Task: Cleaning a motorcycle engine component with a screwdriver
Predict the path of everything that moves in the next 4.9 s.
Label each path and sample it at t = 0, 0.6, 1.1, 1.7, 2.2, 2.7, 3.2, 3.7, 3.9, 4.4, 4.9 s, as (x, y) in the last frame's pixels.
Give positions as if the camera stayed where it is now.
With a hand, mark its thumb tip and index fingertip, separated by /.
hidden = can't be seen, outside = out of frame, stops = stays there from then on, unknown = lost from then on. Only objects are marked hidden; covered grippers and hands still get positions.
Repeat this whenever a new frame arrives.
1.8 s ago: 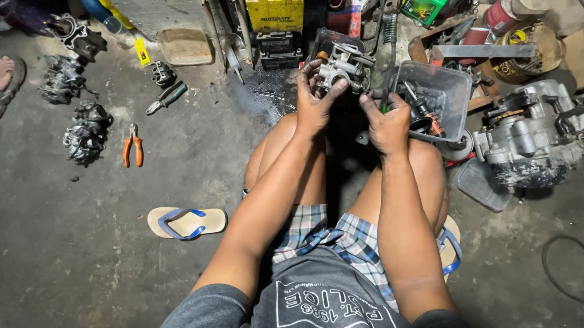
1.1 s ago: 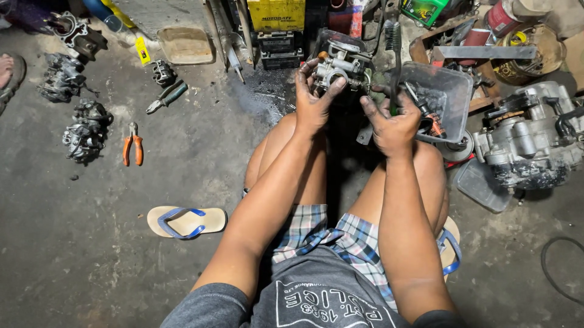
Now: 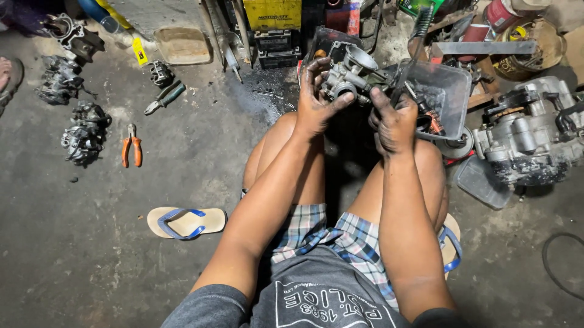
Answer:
silver metal carburetor body: (350, 71) (350, 71) (351, 71) (349, 71) (329, 68) (316, 79) (301, 78) (300, 76) (301, 74) (300, 74) (295, 75)
green-handled wire brush: (411, 58) (408, 55) (409, 56) (406, 58) (373, 77) (364, 95) (356, 92) (357, 101) (354, 99) (354, 101) (362, 95)
left hand: (349, 99)/(327, 61) (349, 96)/(326, 61) (349, 97)/(326, 62) (346, 94)/(320, 58) (300, 69)/(318, 56) (281, 69)/(313, 55) (272, 70)/(283, 60) (270, 69)/(289, 60) (272, 68)/(290, 63) (271, 71)/(280, 59) (263, 66)/(290, 56)
right hand: (376, 93)/(379, 100) (371, 93)/(377, 89) (377, 90)/(376, 95) (365, 96)/(373, 90) (382, 95)/(387, 90) (370, 101)/(371, 100) (370, 107)/(372, 95) (373, 113)/(374, 103) (368, 112)/(371, 102) (369, 113)/(372, 104) (378, 111)/(384, 101)

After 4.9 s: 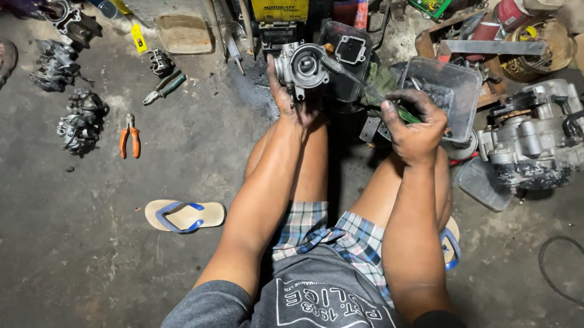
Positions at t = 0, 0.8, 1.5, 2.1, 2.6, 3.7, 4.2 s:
silver metal carburetor body: (303, 67) (317, 67) (316, 60) (322, 55) (310, 58) (305, 56) (318, 61)
green-handled wire brush: (371, 90) (360, 105) (351, 96) (354, 96) (352, 100) (351, 92) (361, 100)
left hand: (271, 58)/(299, 48) (288, 59)/(317, 48) (289, 56)/(308, 46) (310, 91)/(305, 58) (289, 57)/(295, 41) (271, 59)/(297, 50) (297, 59)/(302, 48)
right hand: (387, 107)/(394, 97) (365, 107)/(367, 118) (355, 107)/(359, 93) (357, 107)/(357, 94) (359, 107)/(358, 100) (364, 111)/(365, 96) (361, 108)/(366, 103)

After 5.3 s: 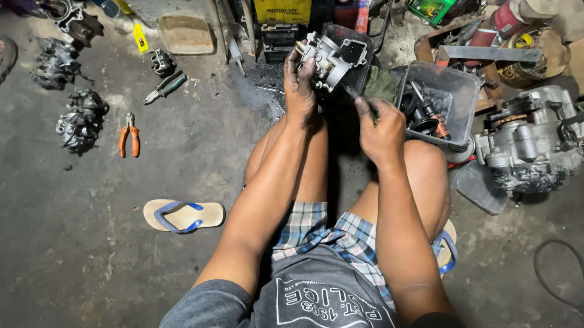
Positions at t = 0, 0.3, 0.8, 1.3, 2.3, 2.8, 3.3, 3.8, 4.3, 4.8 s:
silver metal carburetor body: (324, 63) (325, 64) (323, 64) (312, 59) (308, 57) (319, 38) (334, 49) (337, 52) (340, 51) (306, 46)
green-handled wire brush: (360, 100) (357, 105) (355, 103) (369, 101) (392, 78) (384, 82) (369, 98) (367, 95) (368, 94) (375, 83)
left hand: (310, 63)/(304, 44) (308, 63)/(305, 44) (307, 62)/(302, 44) (291, 57)/(296, 45) (280, 53)/(294, 47) (287, 22)/(314, 23) (324, 38)/(307, 26) (334, 45)/(313, 22) (336, 42)/(315, 20) (282, 36)/(289, 32)
right hand: (360, 102)/(365, 102) (362, 102)/(360, 113) (357, 106)/(360, 105) (376, 104)/(377, 110) (396, 90)/(404, 85) (392, 94)/(398, 88) (368, 101)/(372, 99) (371, 94)/(371, 106) (373, 95)/(370, 104) (383, 102)/(388, 101)

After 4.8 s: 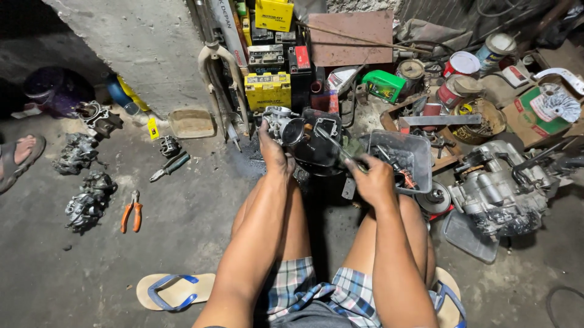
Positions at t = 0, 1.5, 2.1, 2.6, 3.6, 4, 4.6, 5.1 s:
silver metal carburetor body: (283, 126) (296, 123) (296, 123) (290, 128) (308, 123) stops
green-handled wire brush: (341, 149) (328, 145) (331, 149) (342, 161) (340, 134) (336, 143) (335, 142) (347, 136)
left hand: (263, 120)/(269, 117) (275, 115)/(285, 116) (283, 115)/(284, 120) (269, 118)/(287, 119) (303, 124)/(291, 112) (309, 127)/(291, 110) stops
right hand: (349, 164)/(355, 163) (339, 158)/(339, 157) (340, 162)/(342, 161) (347, 171)/(350, 164) (348, 152)/(347, 144) (347, 155)/(345, 151) (346, 155)/(344, 151) (360, 154)/(356, 148)

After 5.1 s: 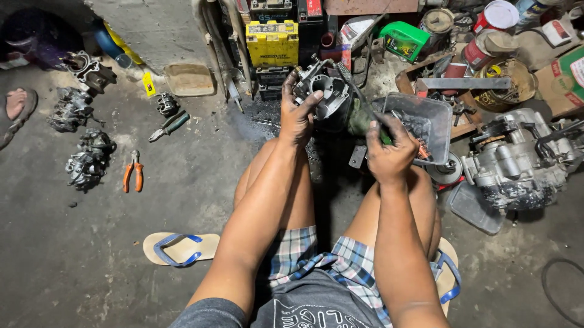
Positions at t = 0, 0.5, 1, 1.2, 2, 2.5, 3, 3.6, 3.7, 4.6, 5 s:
silver metal carburetor body: (320, 88) (325, 93) (326, 95) (325, 95) (339, 96) (339, 96) (339, 96) (339, 95) (338, 95) (327, 92) (325, 93)
green-handled wire brush: (364, 103) (359, 108) (376, 104) (374, 99) (377, 103) (373, 103) (375, 105) (376, 102) (380, 102) (375, 101) (367, 107)
left hand: (321, 91)/(297, 70) (329, 99)/(300, 67) (332, 104)/(303, 66) (336, 110)/(306, 68) (349, 124)/(328, 76) (350, 122)/(327, 77) (350, 124)/(328, 77) (351, 123)/(327, 76) (350, 123)/(326, 77) (340, 113)/(303, 73) (340, 112)/(302, 72)
right hand: (377, 124)/(373, 118) (369, 124)/(368, 120) (381, 119)/(380, 111) (382, 118)/(380, 111) (387, 120)/(387, 115) (384, 119)/(383, 113) (381, 119)/(383, 115) (385, 120)/(386, 116) (388, 120)/(388, 116) (386, 122)/(388, 116) (383, 123)/(382, 119)

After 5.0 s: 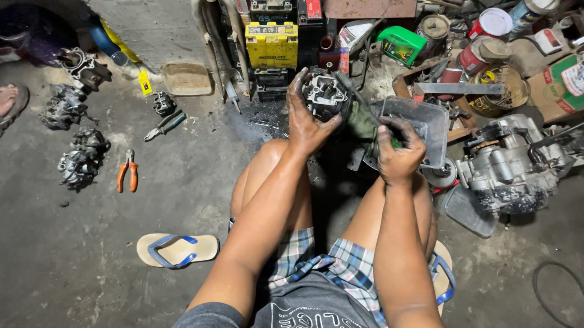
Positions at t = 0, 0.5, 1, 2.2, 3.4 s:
left hand: (340, 114)/(303, 74) (343, 116)/(311, 77) (337, 112)/(300, 74) (338, 110)/(301, 76) (316, 98)/(301, 73)

